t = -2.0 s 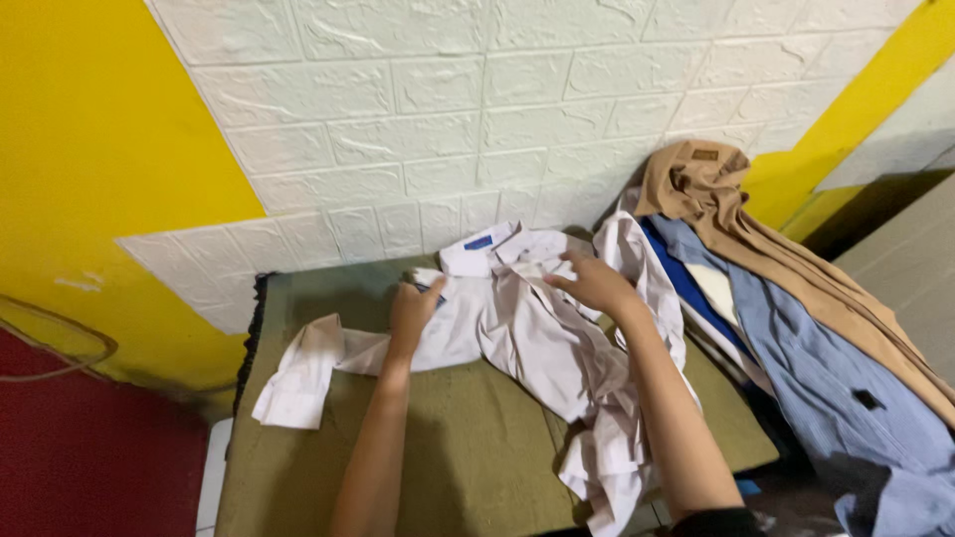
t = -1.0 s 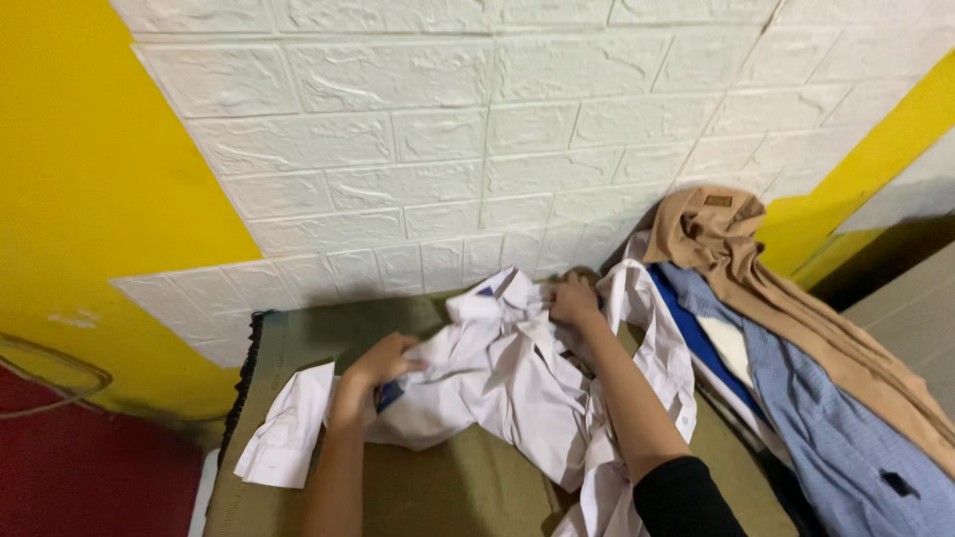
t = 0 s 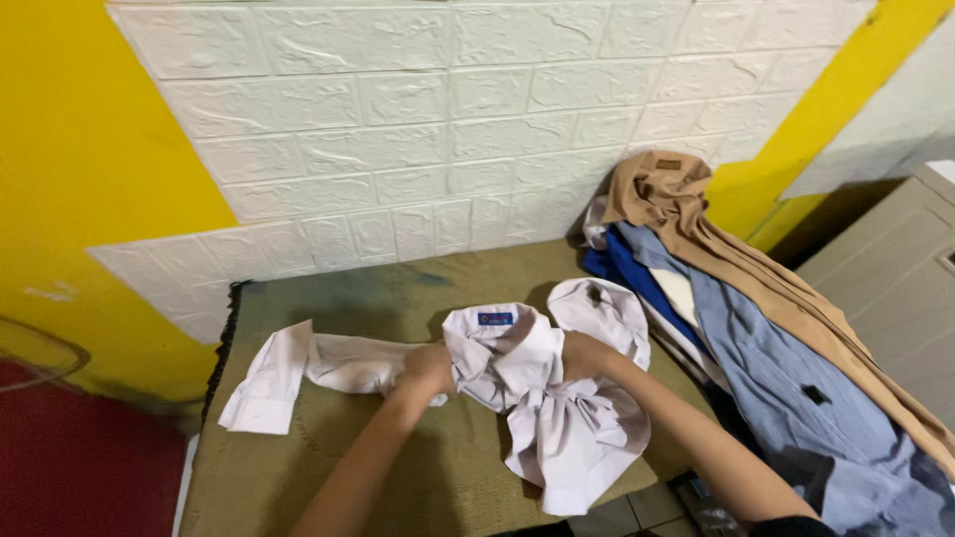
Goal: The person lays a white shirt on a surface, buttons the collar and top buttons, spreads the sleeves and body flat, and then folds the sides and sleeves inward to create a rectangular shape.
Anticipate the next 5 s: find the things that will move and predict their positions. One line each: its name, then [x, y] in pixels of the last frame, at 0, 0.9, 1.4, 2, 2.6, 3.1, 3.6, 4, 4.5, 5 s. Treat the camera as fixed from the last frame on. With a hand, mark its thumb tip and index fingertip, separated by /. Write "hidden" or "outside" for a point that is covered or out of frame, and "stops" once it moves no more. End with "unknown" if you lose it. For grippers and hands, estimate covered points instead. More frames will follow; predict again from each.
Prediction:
white long-sleeved shirt: [519, 380] [568, 281] [497, 308] [453, 329] [452, 353] [444, 364] [438, 355] [440, 376] [444, 370] [458, 336]
left hand: [460, 397]/[455, 370] [481, 256]/[505, 267] [391, 226]/[393, 217] [347, 298]/[321, 289] [363, 322]/[367, 315] [381, 280]/[354, 291] [361, 297]/[339, 287] [340, 278]/[337, 266] [293, 276]/[297, 267] [299, 262]/[301, 253]
right hand: [553, 388]/[539, 349] [575, 355]/[571, 334] [425, 410]/[398, 381] [476, 377]/[472, 361] [540, 319]/[532, 294] [493, 261]/[507, 270] [524, 204]/[528, 194] [473, 323]/[477, 317] [547, 294]/[553, 279] [583, 226]/[588, 214]

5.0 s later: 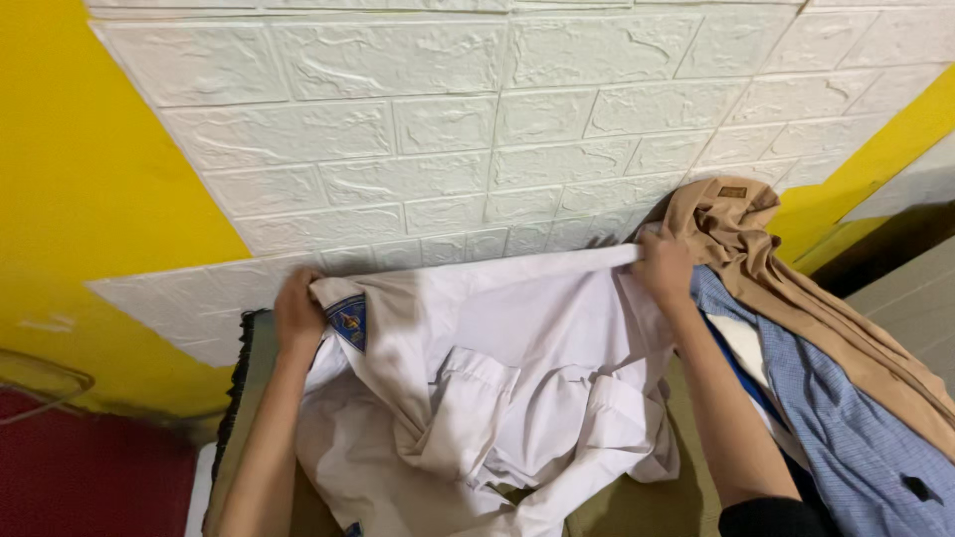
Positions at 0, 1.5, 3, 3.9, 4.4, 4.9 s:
white long-sleeved shirt: [492, 380] [480, 375] [503, 403] [496, 438] [472, 411] [487, 405]
left hand: [318, 294]/[321, 284] [572, 463]/[585, 439] [454, 491]/[459, 484] outside/[425, 528] [652, 373]/[625, 370] [627, 364]/[600, 372]
right hand: [634, 257]/[641, 244] [631, 371]/[653, 363] [717, 432]/[726, 397] [680, 462]/[683, 445] [680, 481]/[683, 467] [619, 503]/[608, 476]

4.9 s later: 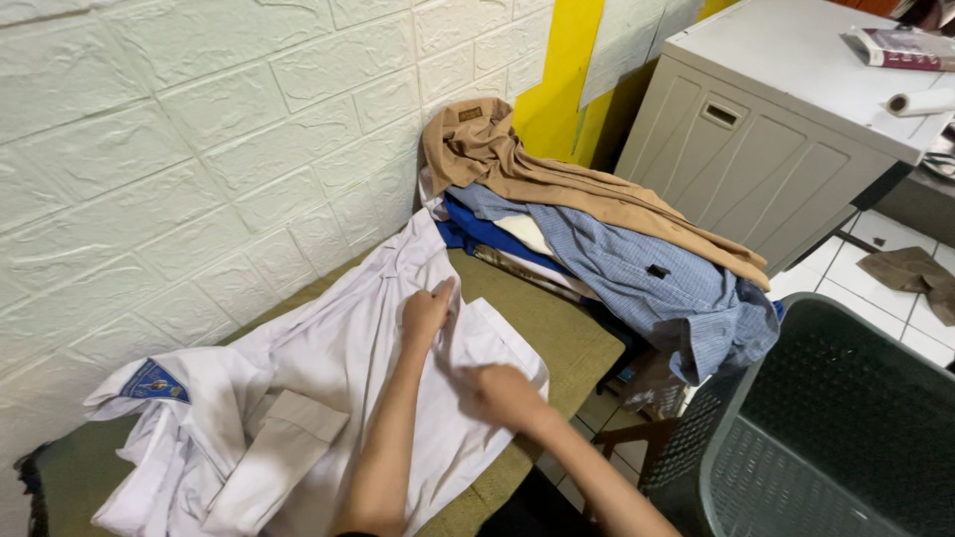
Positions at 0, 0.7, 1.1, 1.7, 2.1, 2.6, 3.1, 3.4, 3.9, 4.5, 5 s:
white long-sleeved shirt: [336, 388] [313, 409] [318, 399] [322, 391] [331, 382] [321, 377] [328, 376] [337, 371] [316, 382] [317, 379] [316, 361]
left hand: [453, 289]/[438, 307] [426, 290]/[429, 277] [462, 296]/[451, 288] [466, 285]/[456, 281] [472, 278]/[460, 277] [449, 310]/[451, 299] [467, 273]/[461, 269] [441, 276]/[423, 276] [404, 287]/[398, 290] [423, 288]/[428, 276] [448, 258]/[439, 239]
right hand: [472, 399]/[458, 383] [493, 378]/[497, 378] [529, 356]/[533, 334] [525, 350]/[525, 342] [567, 359]/[568, 356] [571, 347]/[579, 348] [517, 291]/[530, 291] [464, 285]/[482, 257] [468, 306]/[466, 299] [473, 294]/[467, 283] [476, 274]/[478, 272]

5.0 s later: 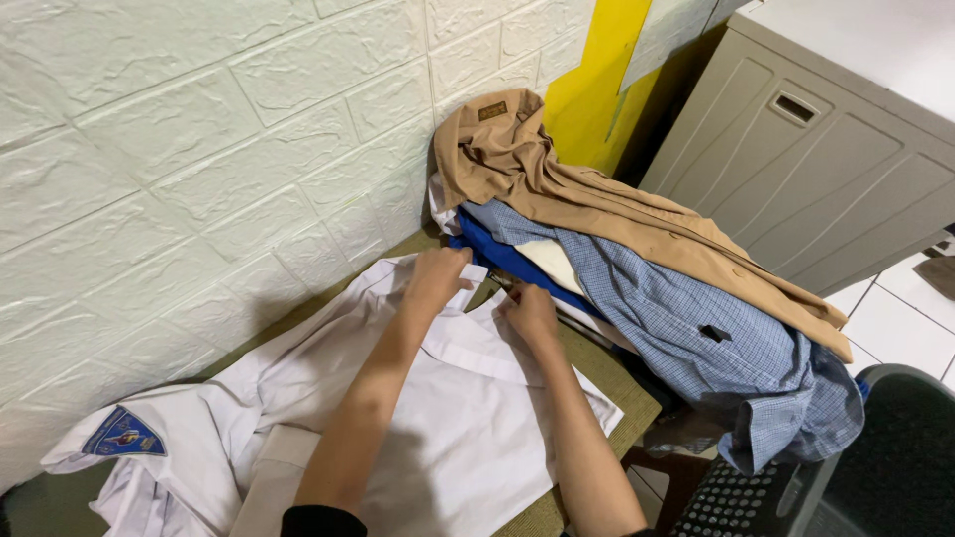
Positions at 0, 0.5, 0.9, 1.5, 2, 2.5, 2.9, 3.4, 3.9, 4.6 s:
white long-sleeved shirt: [321, 410] [329, 408] [325, 406] [386, 404] [393, 389] [391, 392] [387, 391] [398, 400] [395, 420] [376, 416]
left hand: [472, 288]/[462, 266] [498, 315]/[498, 289] [495, 313]/[486, 283] [398, 221]/[395, 223] [424, 231]/[426, 219] [437, 263]/[444, 247] [448, 270]/[451, 260] [454, 243]/[449, 239] [474, 283]/[456, 253] [284, 347]/[269, 334]
right hand: [505, 306]/[506, 303] [512, 295]/[512, 293] [505, 308]/[509, 301] [511, 300]/[507, 298] [501, 283]/[506, 291] [546, 366]/[550, 343] [564, 378]/[578, 366] [584, 376]/[592, 374] [461, 339]/[464, 311] [403, 247]/[400, 241]

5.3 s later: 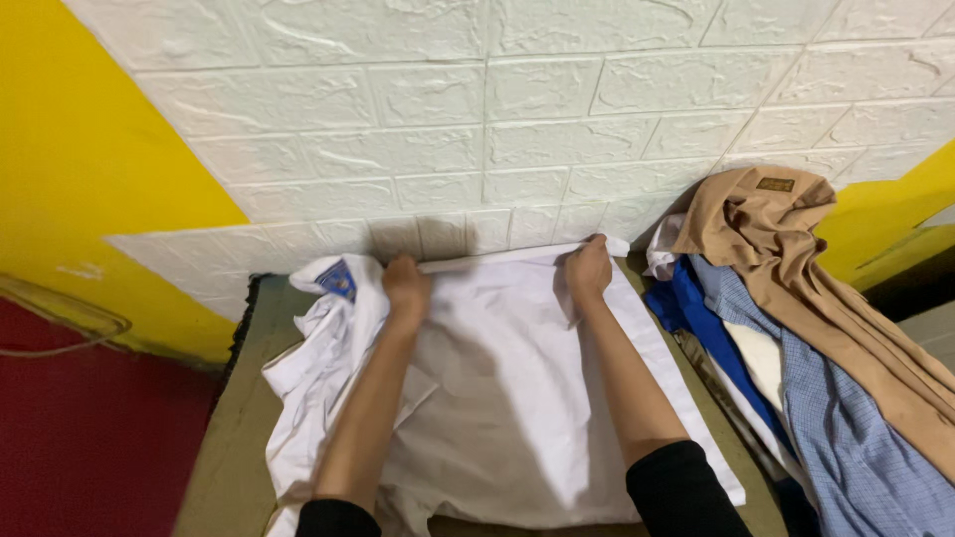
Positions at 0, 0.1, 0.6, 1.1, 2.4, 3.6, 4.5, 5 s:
white long-sleeved shirt: [470, 385] [472, 384] [488, 380] [484, 384] [486, 385] [467, 407] [461, 396] [449, 398]
left hand: [414, 269]/[411, 265] [431, 273]/[411, 259] [476, 313]/[454, 279] [469, 313]/[446, 281] [445, 311]/[411, 287] [341, 437]/[329, 386] [309, 371]/[284, 379] [265, 389]/[234, 375]
right hand: [578, 247]/[588, 239] [567, 255]/[591, 235] [586, 304]/[594, 279] [617, 271]/[631, 273] [606, 305]/[623, 286] [607, 407]/[617, 372] [436, 391]/[436, 365] [385, 262]/[401, 246]

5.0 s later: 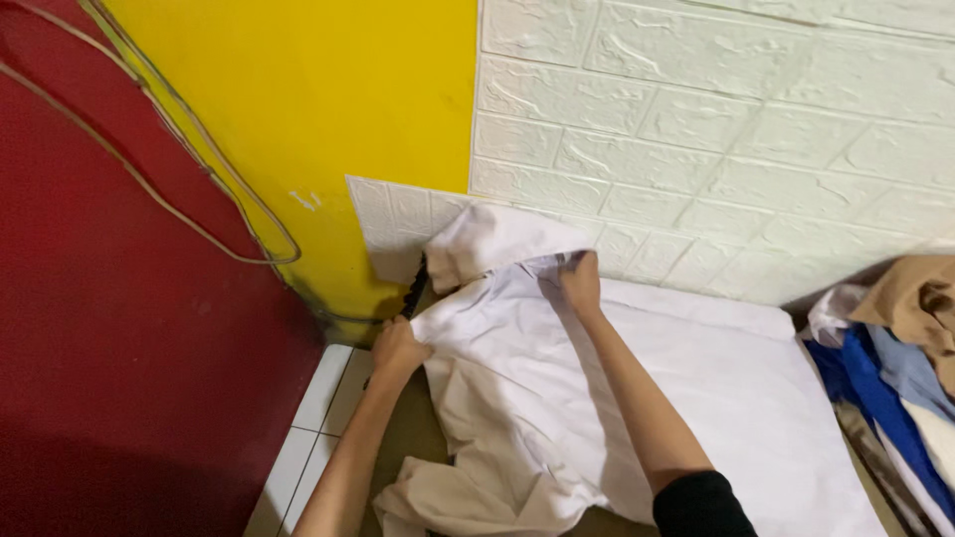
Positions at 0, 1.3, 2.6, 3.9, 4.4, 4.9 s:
white long-sleeved shirt: [597, 395] [599, 385] [584, 389] [572, 382] [573, 379] [592, 388]
left hand: [434, 346]/[407, 328] [446, 312]/[420, 292] [412, 374]/[389, 353] [415, 389]/[379, 360] [407, 422]/[389, 404] [474, 338]/[469, 305]
right hand: [559, 261]/[573, 251] [475, 280]/[459, 260] [440, 264]/[432, 256] [427, 408]/[402, 379] [432, 419]/[406, 388] [484, 480]/[448, 448]

